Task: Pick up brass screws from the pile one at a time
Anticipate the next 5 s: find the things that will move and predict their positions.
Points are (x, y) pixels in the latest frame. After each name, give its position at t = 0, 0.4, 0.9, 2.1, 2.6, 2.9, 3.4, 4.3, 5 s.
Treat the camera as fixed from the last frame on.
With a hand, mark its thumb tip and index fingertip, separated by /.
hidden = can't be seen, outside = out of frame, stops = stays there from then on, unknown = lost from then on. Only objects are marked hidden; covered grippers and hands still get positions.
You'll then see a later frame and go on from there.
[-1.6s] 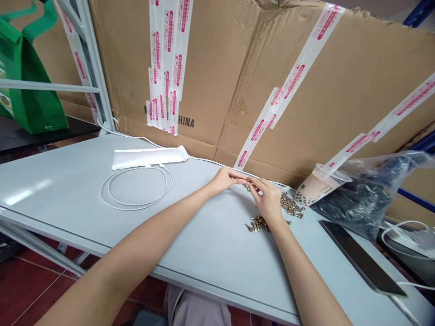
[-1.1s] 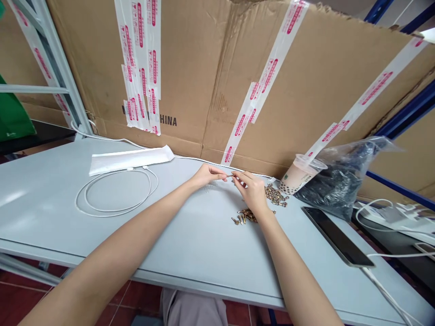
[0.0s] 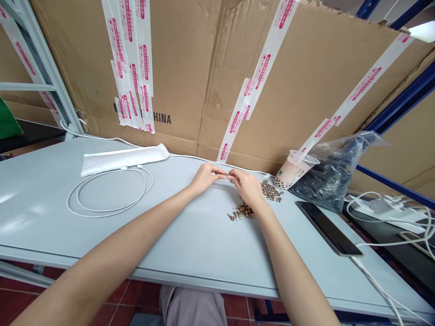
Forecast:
small brass screw: (228, 176) (227, 177) (228, 177) (227, 178) (227, 177) (227, 178) (227, 175) (230, 169) (233, 165)
left hand: (228, 177)/(228, 175) (227, 178)/(226, 177) (226, 177)/(226, 175) (227, 178)/(226, 178) (227, 177)/(227, 177) (228, 178)/(226, 178) (226, 177)/(222, 175) (230, 169)/(231, 169) (232, 165)/(232, 164)
right hand: (230, 176)/(228, 177) (229, 176)/(228, 180) (231, 176)/(229, 180) (228, 177)/(228, 185) (230, 175)/(230, 185) (229, 176)/(230, 184) (228, 173)/(231, 184) (232, 168)/(230, 178) (235, 164)/(230, 174)

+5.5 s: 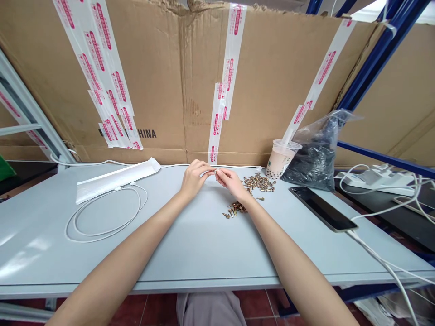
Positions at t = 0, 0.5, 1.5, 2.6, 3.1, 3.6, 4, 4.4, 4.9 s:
small brass screw: (215, 170) (218, 174) (217, 175) (220, 178) stops
left hand: (214, 171)/(217, 170) (217, 177)/(220, 175) (218, 177)/(220, 176) (221, 180)/(222, 178) (221, 180)/(222, 179) (220, 178)/(222, 177) (220, 179)/(222, 177) (220, 179)/(222, 178) (218, 182)/(219, 172)
right hand: (218, 169)/(219, 180) (221, 169)/(224, 184) (220, 170)/(224, 182) (221, 172)/(227, 184) (220, 173)/(228, 184) (221, 172)/(225, 183) (221, 172)/(229, 183) (220, 174)/(224, 183) (224, 177)/(225, 180)

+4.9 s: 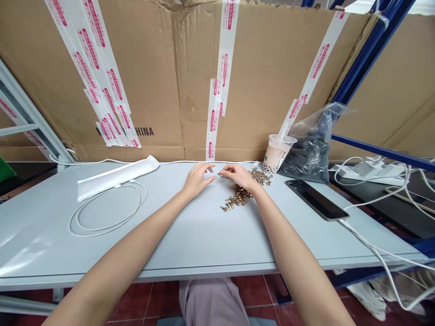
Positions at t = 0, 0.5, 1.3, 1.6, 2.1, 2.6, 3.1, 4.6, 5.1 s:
small brass screw: hidden hidden (214, 191) (213, 186) (212, 178) (213, 173) (214, 172) stops
left hand: (215, 177)/(216, 167) (205, 183)/(204, 178) (197, 185)/(197, 183) (199, 184)/(198, 181) (205, 177)/(204, 178) (212, 170)/(211, 171) (213, 169)/(211, 170) (214, 172)/(216, 171) (215, 173)/(216, 172)
right hand: (221, 172)/(222, 175) (226, 190)/(224, 186) (216, 194)/(215, 193) (216, 187)/(216, 186) (214, 181)/(214, 180) (213, 175)/(216, 175) (215, 172)/(217, 174) (215, 170)/(218, 171) (216, 170)/(219, 178)

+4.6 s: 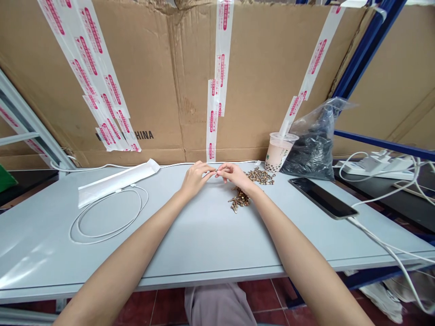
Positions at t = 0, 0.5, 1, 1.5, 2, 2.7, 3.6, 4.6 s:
right hand: (216, 171)/(219, 172) (218, 171)/(220, 179) (218, 167)/(222, 176) (217, 170)/(222, 181) (218, 173)/(224, 180) (217, 171)/(224, 181) (216, 171)/(221, 180) (216, 172)/(217, 175)

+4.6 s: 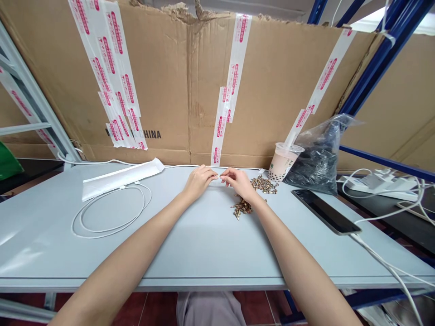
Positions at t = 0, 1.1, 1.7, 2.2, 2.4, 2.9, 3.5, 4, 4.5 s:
right hand: (221, 177)/(222, 180) (221, 176)/(225, 186) (222, 175)/(227, 189) (224, 172)/(228, 185) stops

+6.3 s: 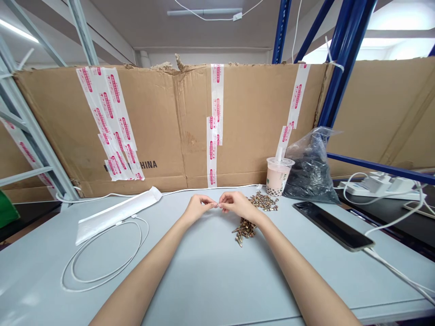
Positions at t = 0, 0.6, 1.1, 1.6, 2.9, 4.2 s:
small brass screw: (219, 206) (217, 201) (218, 200) (222, 202) (214, 198) (217, 193)
left hand: (218, 203)/(217, 206) (217, 199)/(216, 201) (218, 201)/(217, 202) (208, 201)/(208, 200) (215, 197)/(216, 194) (216, 193)/(216, 192)
right hand: (217, 205)/(220, 207) (218, 201)/(219, 203) (217, 201)/(218, 203) (223, 197)/(224, 199) (216, 200)/(214, 199) (218, 193)/(218, 201)

